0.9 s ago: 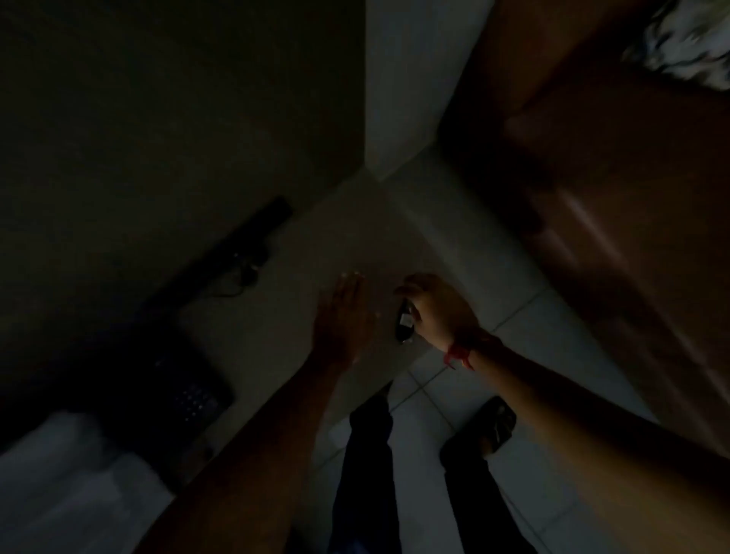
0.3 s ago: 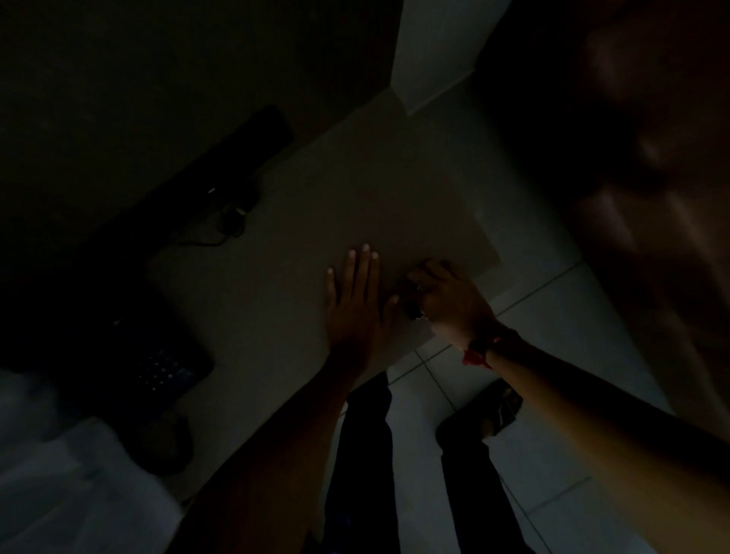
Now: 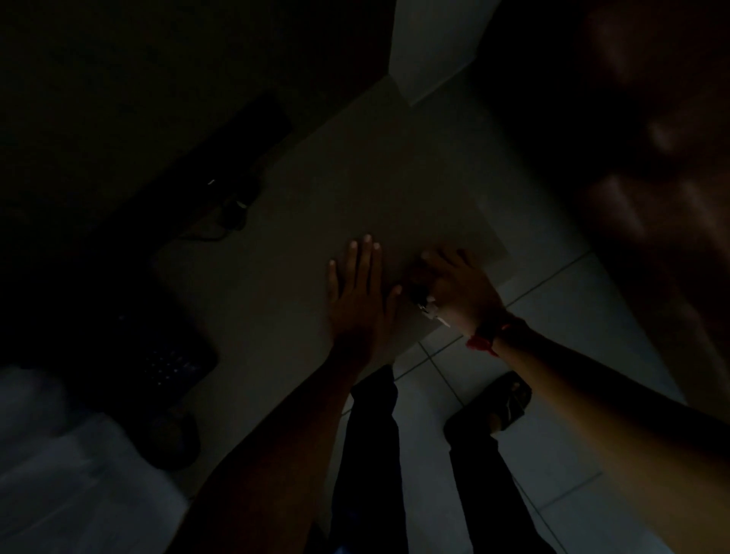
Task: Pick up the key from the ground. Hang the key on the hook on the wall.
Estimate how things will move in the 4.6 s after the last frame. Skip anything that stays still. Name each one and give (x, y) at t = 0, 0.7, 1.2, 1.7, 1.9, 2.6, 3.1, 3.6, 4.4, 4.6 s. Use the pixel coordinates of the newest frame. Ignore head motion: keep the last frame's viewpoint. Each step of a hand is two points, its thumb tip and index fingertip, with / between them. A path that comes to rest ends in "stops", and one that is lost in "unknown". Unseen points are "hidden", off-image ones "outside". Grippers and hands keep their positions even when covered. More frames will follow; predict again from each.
keys with black key tag: (427, 304) outside hidden hidden hidden hidden hidden hidden hidden hidden
left hand: (393, 284)/(366, 247) (676, 53)/outside unknown
right hand: (426, 307)/(417, 284) outside unknown

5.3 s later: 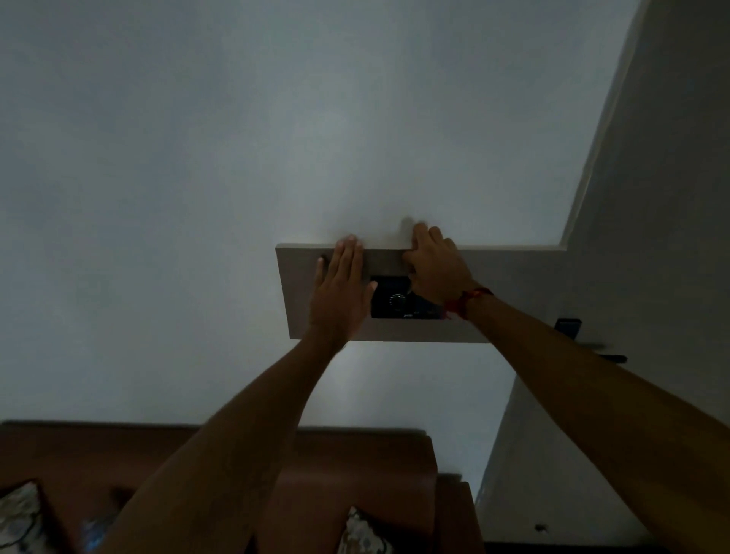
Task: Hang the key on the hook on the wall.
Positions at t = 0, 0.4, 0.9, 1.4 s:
right hand: (419, 274)/(421, 270) (415, 280)/(413, 275) (431, 271)/(425, 267) (439, 281)/(426, 277)

